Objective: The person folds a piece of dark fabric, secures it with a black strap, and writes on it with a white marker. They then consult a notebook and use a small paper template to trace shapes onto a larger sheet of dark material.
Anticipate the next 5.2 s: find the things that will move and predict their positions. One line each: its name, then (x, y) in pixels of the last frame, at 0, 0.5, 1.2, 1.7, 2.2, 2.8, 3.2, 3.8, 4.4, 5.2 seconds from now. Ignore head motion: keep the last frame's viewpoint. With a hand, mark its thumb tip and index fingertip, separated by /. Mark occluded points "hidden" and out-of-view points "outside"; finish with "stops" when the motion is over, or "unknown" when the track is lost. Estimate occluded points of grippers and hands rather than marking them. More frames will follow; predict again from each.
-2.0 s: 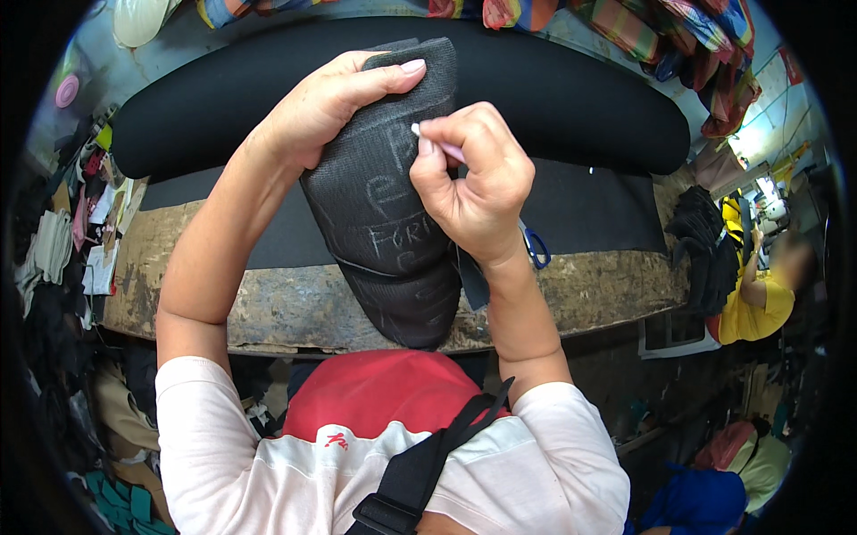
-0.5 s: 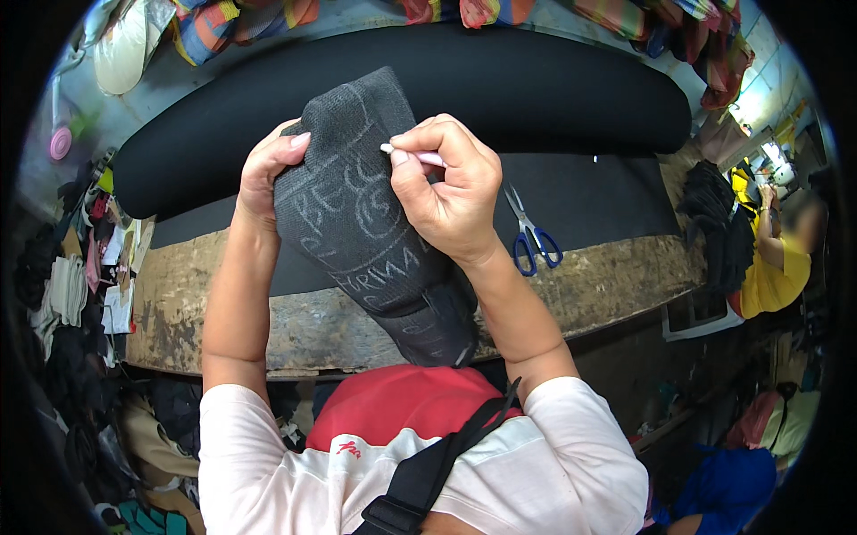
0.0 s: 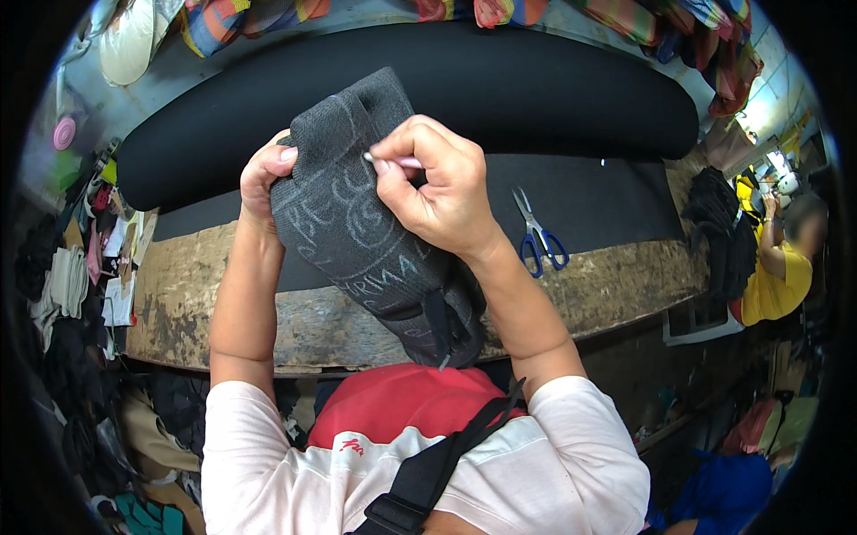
rolled dark fabric bundle with strap: (372, 230) (347, 248) (301, 275) (177, 370) (82, 322) (36, 294) hidden hidden hidden hidden
white chalk marker: (399, 160) (430, 158) (407, 258) (256, 337) (284, 331) (170, 315) (155, 326) (157, 330) (153, 327) hidden
left hand: (276, 158)/(333, 122) (236, 200)/(282, 149) (334, 335)/(340, 318) (247, 399)/(234, 376) (126, 348)/(116, 346) (58, 311)/(53, 320) unknown
right hand: (382, 159)/(383, 157) (418, 156)/(417, 153) (378, 287)/(381, 261) (253, 374)/(244, 334) (281, 349)/(273, 327) (179, 348)/(168, 321) (165, 360)/(152, 331) (165, 363)/(155, 335) (163, 360)/(150, 331) (134, 275)/(133, 246)

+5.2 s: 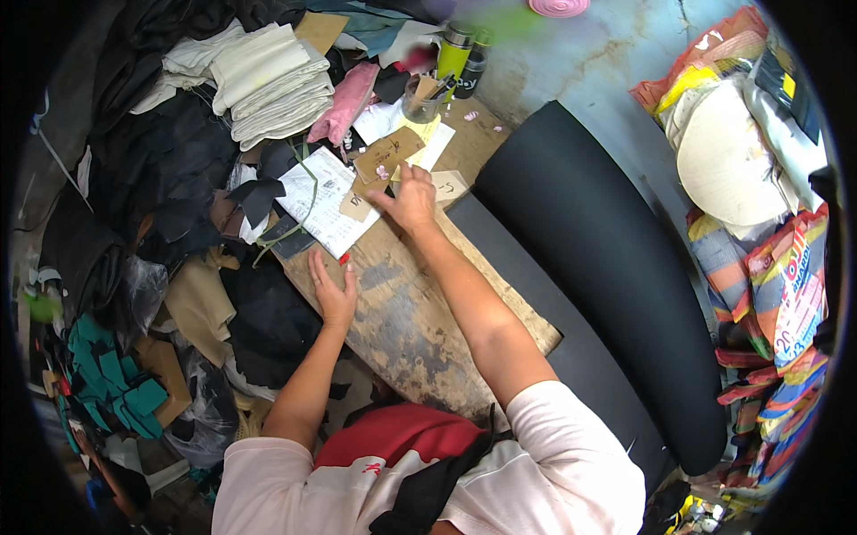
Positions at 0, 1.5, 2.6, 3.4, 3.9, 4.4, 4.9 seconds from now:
white chalk marker: hidden (446, 242) (625, 325) (665, 349) (707, 377) (697, 398) (702, 389)
lined notebook: (328, 201) (401, 277) (591, 321) (641, 324) (650, 363) (658, 374) (657, 380)
left hand: (349, 266)/(318, 248) (380, 315)/(390, 287) (530, 320)/(535, 276) (581, 327)/(578, 281) (570, 294)/(574, 287) (575, 289)/(585, 286) (578, 311)/(593, 283)
right hand: (375, 195)/(402, 163) (422, 256)/(437, 236) (608, 332)/(613, 330) (634, 346)/(665, 339) (693, 380)/(710, 358) (688, 393)/(702, 390) (686, 398)/(690, 388)

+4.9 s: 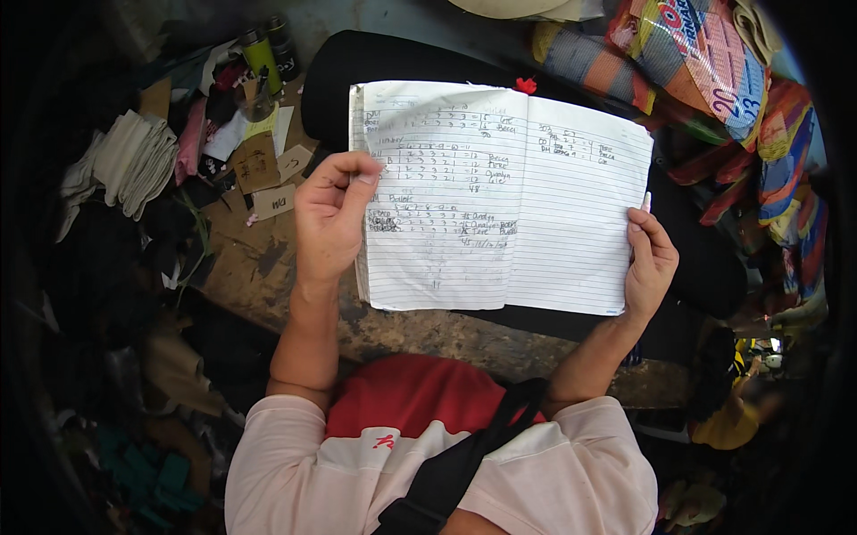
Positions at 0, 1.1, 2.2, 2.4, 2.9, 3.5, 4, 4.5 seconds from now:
white chalk marker: (647, 203) (662, 212) (663, 217) (665, 220) (662, 225) (641, 218) (573, 280) hidden
lined notebook: (509, 198) (513, 190) (516, 193) (513, 194) (511, 197) (500, 203) (475, 206) (548, 254)
left hand: (372, 178)/(370, 144) (375, 195)/(370, 114) (391, 175)/(374, 115) (383, 181)/(363, 120) (373, 193)/(349, 127) (382, 197)/(361, 142) (434, 190)/(423, 136) (528, 227)/(545, 176)
right hand: (632, 224)/(630, 209) (642, 230)/(648, 212) (643, 233)/(650, 216) (643, 238)/(651, 221) (640, 241)/(648, 226) (623, 235)/(630, 219) (562, 261)/(569, 266) (537, 400)/(560, 399)

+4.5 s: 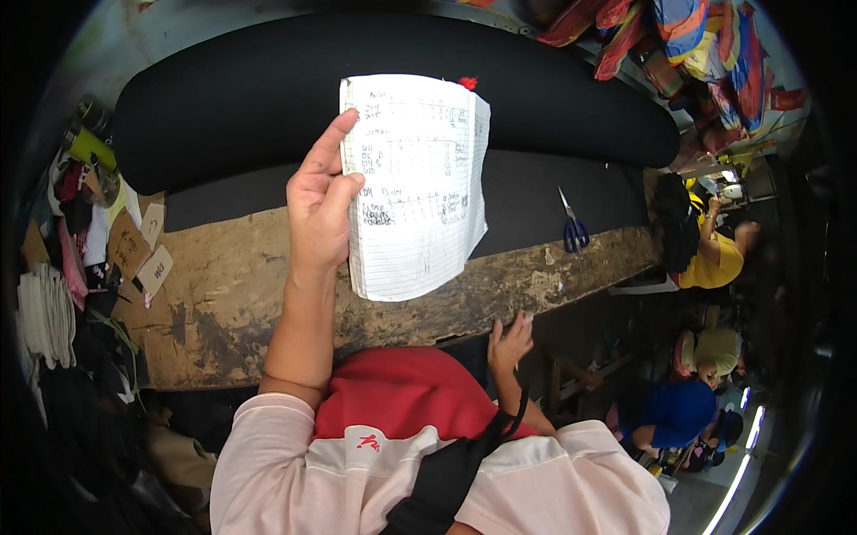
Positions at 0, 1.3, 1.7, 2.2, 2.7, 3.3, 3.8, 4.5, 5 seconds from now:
lined notebook: (418, 185) (378, 220) stops
left hand: (356, 179)/(352, 111) (222, 257)/(198, 247) (199, 284)/(181, 289) (199, 283)/(178, 289) (198, 282)/(170, 291) (199, 283)/(172, 292) (199, 283)/(182, 286) stops
right hand: (497, 322)/(520, 312) (498, 248)/(529, 245) (498, 250)/(529, 247) unknown

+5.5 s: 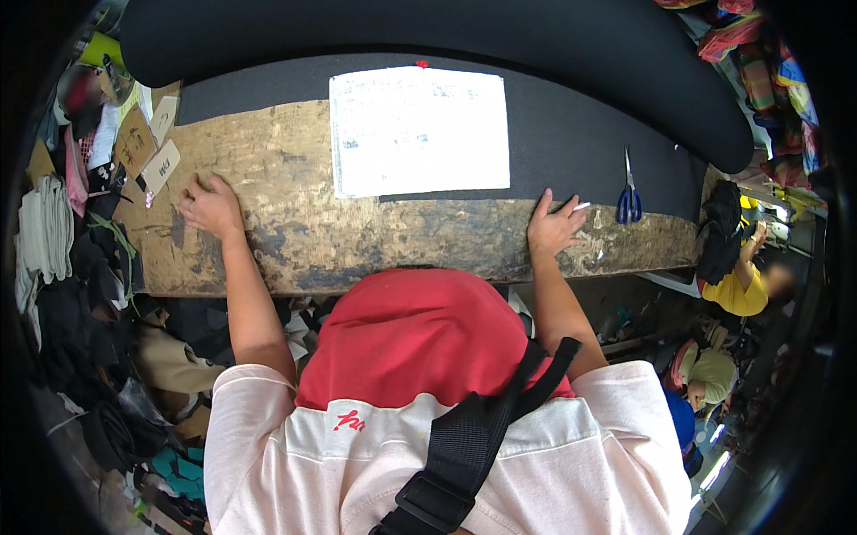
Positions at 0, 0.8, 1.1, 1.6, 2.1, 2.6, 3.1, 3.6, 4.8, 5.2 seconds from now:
left hand: (211, 174)/(193, 177) (208, 170)/(190, 171) (212, 170)/(193, 170) (214, 171)/(196, 171) (216, 173)/(199, 172) (216, 177)/(198, 179) (165, 212)/(155, 244) unknown

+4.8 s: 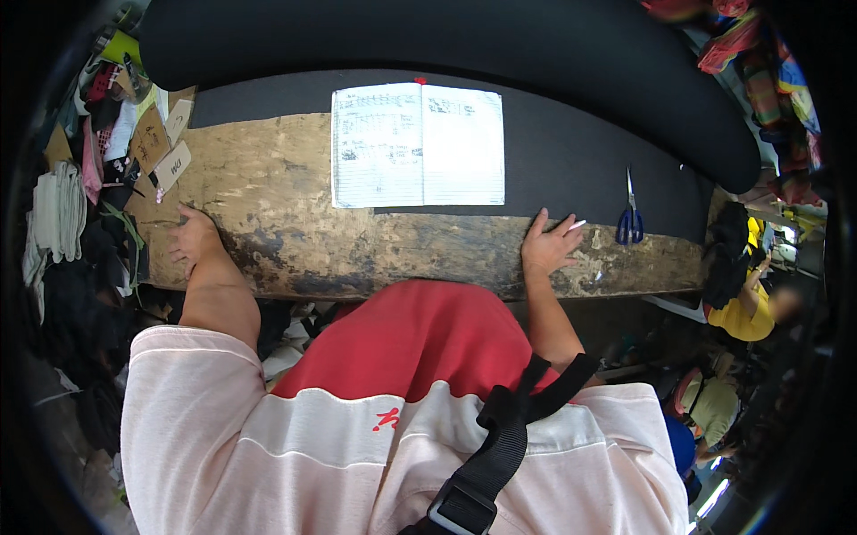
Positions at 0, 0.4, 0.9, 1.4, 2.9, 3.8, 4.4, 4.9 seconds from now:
white chalk marker: hidden (576, 225) (577, 225) (577, 225) hidden (577, 223) (641, 224) (616, 211)
blue-handled scissors: (629, 211) (629, 211) (629, 211) (629, 211) (629, 211) (629, 211) (628, 202) (620, 197)

